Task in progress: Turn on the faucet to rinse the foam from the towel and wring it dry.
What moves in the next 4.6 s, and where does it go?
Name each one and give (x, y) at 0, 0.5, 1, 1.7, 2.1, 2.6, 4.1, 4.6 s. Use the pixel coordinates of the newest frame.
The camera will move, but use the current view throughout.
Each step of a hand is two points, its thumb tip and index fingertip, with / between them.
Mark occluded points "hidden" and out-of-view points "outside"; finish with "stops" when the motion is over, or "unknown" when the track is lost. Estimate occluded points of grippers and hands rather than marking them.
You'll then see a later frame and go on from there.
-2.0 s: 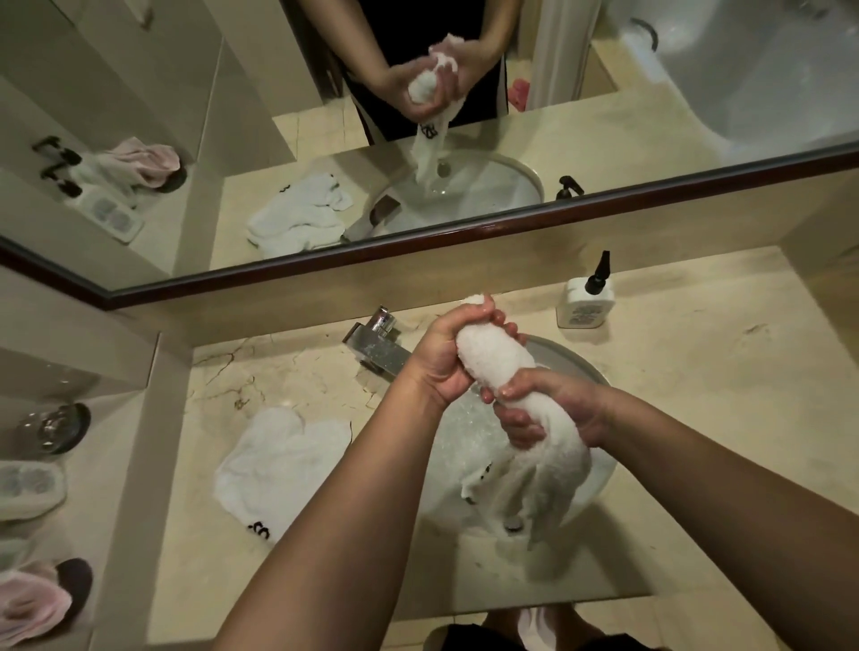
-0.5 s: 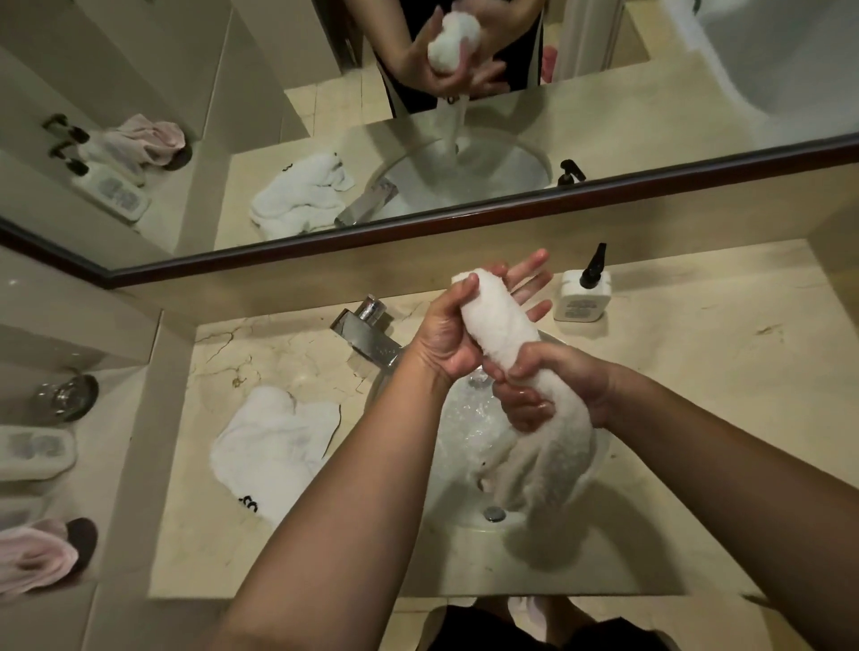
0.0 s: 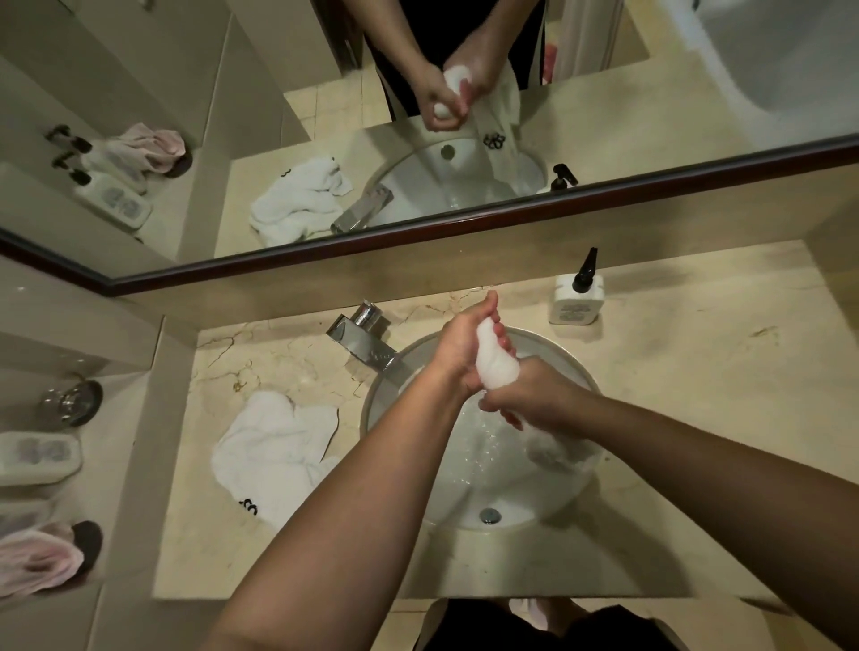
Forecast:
white towel with black logo: (510, 383) (500, 379) (516, 373) (485, 384) (467, 391) (483, 376) (502, 350) (479, 369)
left hand: (500, 299)/(495, 322) (486, 332)/(485, 343) (486, 268)/(539, 257) (472, 340)/(478, 328) (453, 357)/(451, 358) (536, 379)/(525, 377) (446, 308)/(473, 293) (477, 323)/(475, 328)
right hand: (488, 407)/(495, 406) (496, 397)/(503, 381) (497, 390)/(496, 388) (475, 401)/(480, 395) (479, 406)/(487, 393) (448, 335)/(467, 339) (512, 369)/(513, 400) (485, 425)/(483, 399)

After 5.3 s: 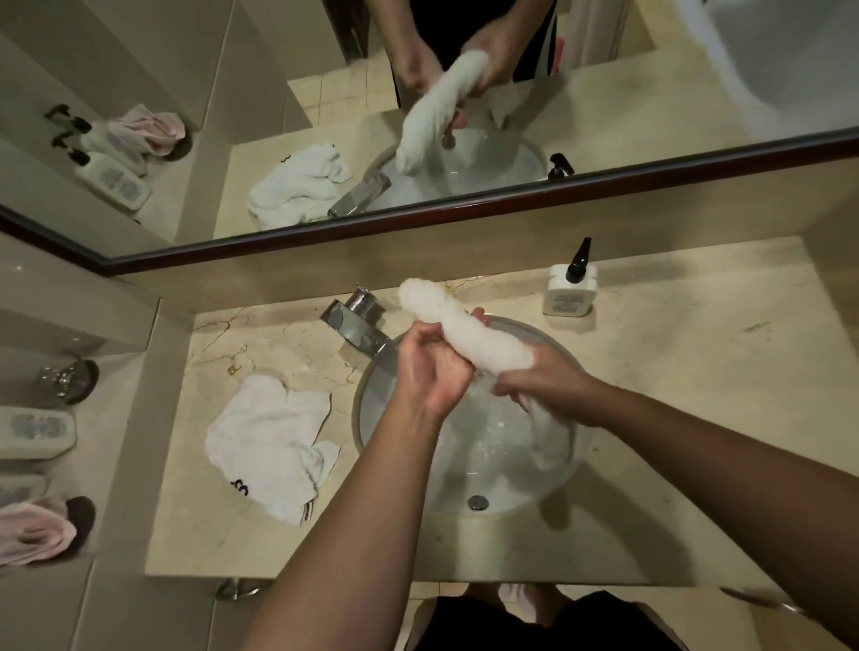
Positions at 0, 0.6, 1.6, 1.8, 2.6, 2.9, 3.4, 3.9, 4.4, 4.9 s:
white towel with black logo: (490, 349) (470, 350) (477, 361) (483, 350) (463, 341) (432, 356) (436, 347) (436, 372) (437, 325) (450, 327)
left hand: (452, 328)/(470, 315) (466, 273)/(471, 279) (460, 323)/(479, 327) (462, 312)/(495, 300) (482, 320)/(477, 320) (472, 347)/(466, 351) (466, 352)/(484, 354) (424, 332)/(429, 314) (491, 345)/(487, 344) (496, 321)/(486, 337)
right hand: (493, 387)/(491, 367) (471, 396)/(471, 405) (472, 395)/(484, 378) (474, 381)/(486, 388) (478, 398)/(480, 393) (470, 385)/(483, 394) (434, 392)/(443, 360) (437, 373)/(411, 383) (437, 424)/(431, 419) (470, 414)/(474, 399)

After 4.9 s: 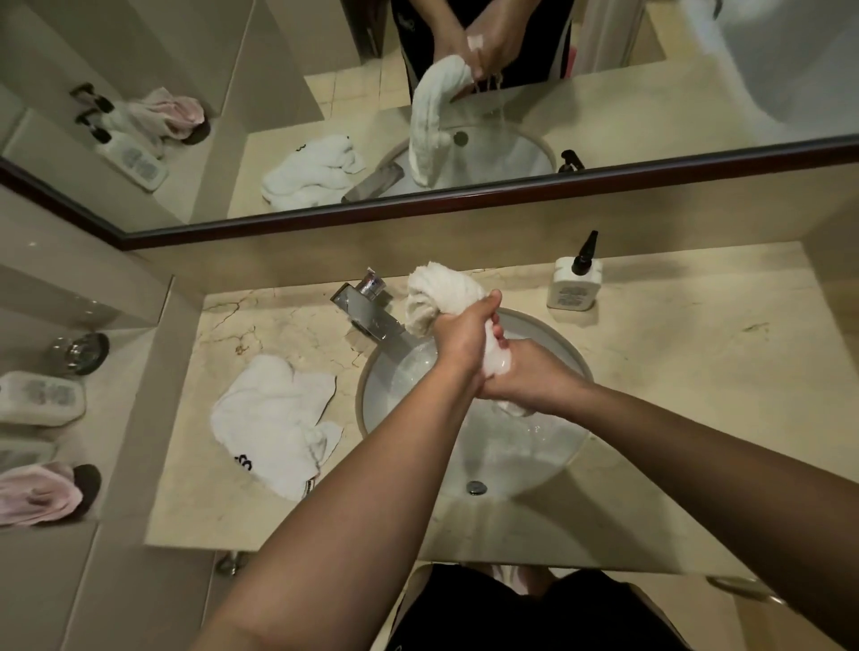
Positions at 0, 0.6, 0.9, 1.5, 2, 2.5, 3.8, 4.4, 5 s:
white towel with black logo: (459, 306) (502, 324) (499, 327) (457, 310) (489, 332) (515, 313) (491, 283) (485, 308) (488, 266)
left hand: (503, 303)/(494, 317) (483, 279)/(517, 282) (487, 254)/(492, 257) (505, 320)/(496, 320) (494, 294)/(504, 316) (506, 272)/(497, 283) (523, 285)/(503, 297) (488, 281)/(474, 295) (522, 279)/(534, 285)
right hand: (475, 390)/(479, 376) (505, 331)/(467, 363) (497, 366)/(460, 362) (496, 370)/(504, 370) (496, 365)/(502, 318) (567, 265)/(527, 292) (489, 354)/(495, 349) (525, 291)/(512, 311) (490, 343)/(488, 352)

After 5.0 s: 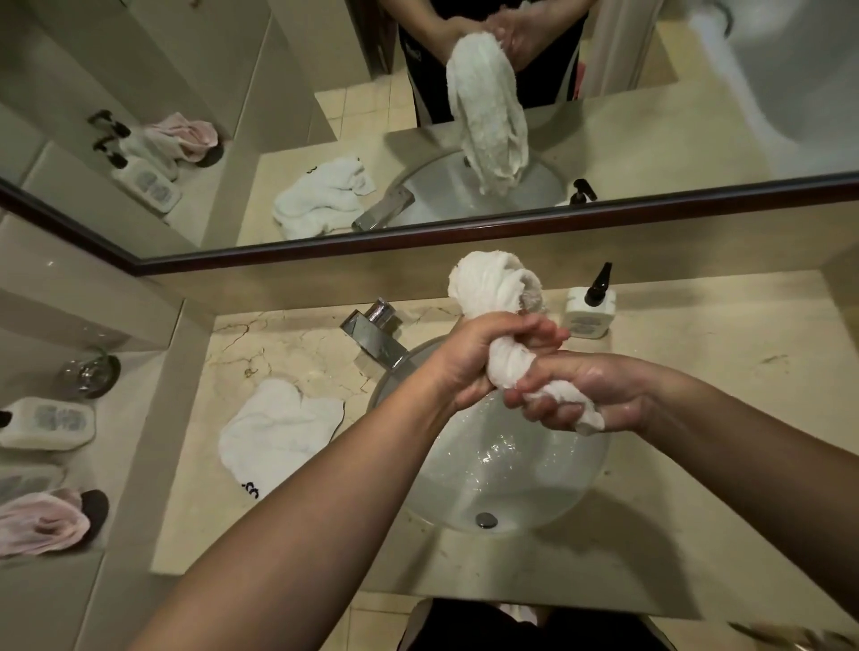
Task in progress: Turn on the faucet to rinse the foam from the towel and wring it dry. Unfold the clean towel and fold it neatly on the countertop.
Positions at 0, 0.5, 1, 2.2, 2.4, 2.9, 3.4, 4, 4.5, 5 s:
white towel with black logo: (503, 311) (502, 304) (485, 337) (542, 369) (585, 414) (834, 604) outside outside outside outside
left hand: (538, 323)/(550, 332) (538, 328)/(509, 342) (520, 366)/(499, 362) (490, 381)/(513, 362) (532, 376)/(564, 375) (789, 439)/(826, 521) outside outside outside outside/(841, 410)
right hand: (505, 393)/(503, 399) (499, 403)/(514, 398) (510, 412)/(513, 406) (597, 305)/(549, 313) (635, 345)/(585, 351) outside/(849, 501) outside outside/(854, 554) outside outside

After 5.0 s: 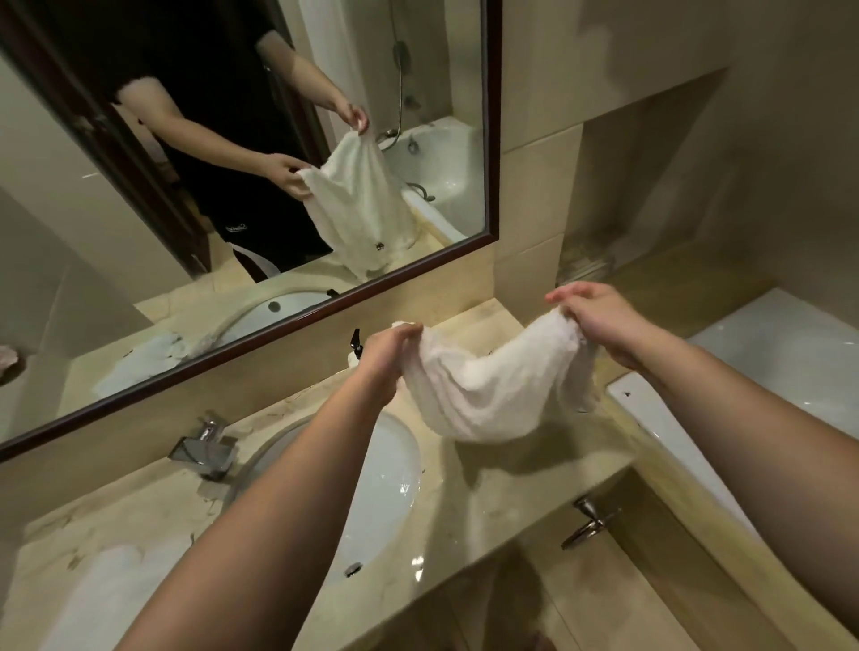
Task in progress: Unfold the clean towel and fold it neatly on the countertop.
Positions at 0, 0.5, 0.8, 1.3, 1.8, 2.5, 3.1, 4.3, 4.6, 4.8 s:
white towel with black logo: (497, 387) (478, 383) (480, 383) (475, 411) (482, 397) (489, 282) (466, 421) (511, 389) stops
left hand: (420, 329)/(424, 337) (376, 331)/(379, 332) (356, 345)/(355, 343) (363, 374)/(369, 366) (385, 363)/(377, 356) (387, 259)/(389, 261) (383, 444)/(381, 455) (503, 391)/(491, 370) (504, 397)/(492, 391) (502, 390)/(496, 390)
right hand: (570, 306)/(546, 302) (605, 283)/(589, 287) (608, 290)/(594, 276) (626, 277)/(602, 274) (591, 350)/(605, 341) (604, 238)/(600, 247) (571, 466)/(591, 483) (528, 419)/(530, 431) (499, 439)/(490, 457) (498, 435)/(498, 445)

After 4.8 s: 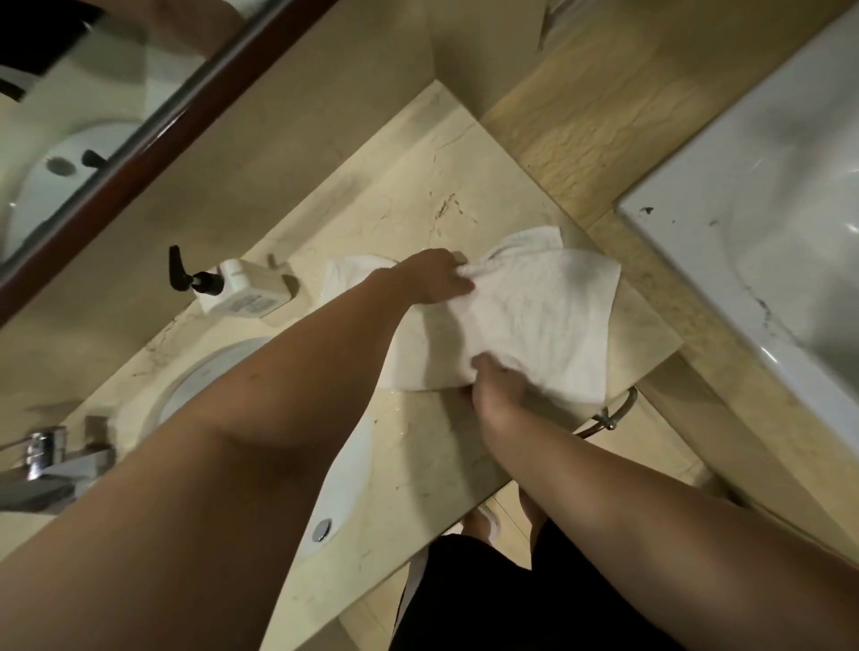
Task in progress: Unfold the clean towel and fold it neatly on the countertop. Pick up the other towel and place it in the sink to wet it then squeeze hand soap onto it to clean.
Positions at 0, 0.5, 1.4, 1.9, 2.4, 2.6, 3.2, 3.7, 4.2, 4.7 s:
white towel with black logo: (490, 319) (447, 265) (421, 283) (428, 284) (405, 244) (382, 208) (376, 211) (375, 210) (375, 210) hidden
left hand: (472, 284)/(461, 282) (389, 211)/(375, 210) (374, 350)/(334, 334) (379, 309)/(367, 322) (345, 265)/(327, 248) (342, 252)/(303, 249) (364, 289)/(342, 272) (230, 529)/(190, 501) outside outside
right hand: (473, 362)/(474, 369) (488, 218)/(523, 203) (458, 317)/(472, 312) (432, 261)/(458, 269) (410, 213)/(419, 185) (392, 176)/(406, 137) (419, 258)/(417, 230) (285, 465)/(283, 424) outside outside

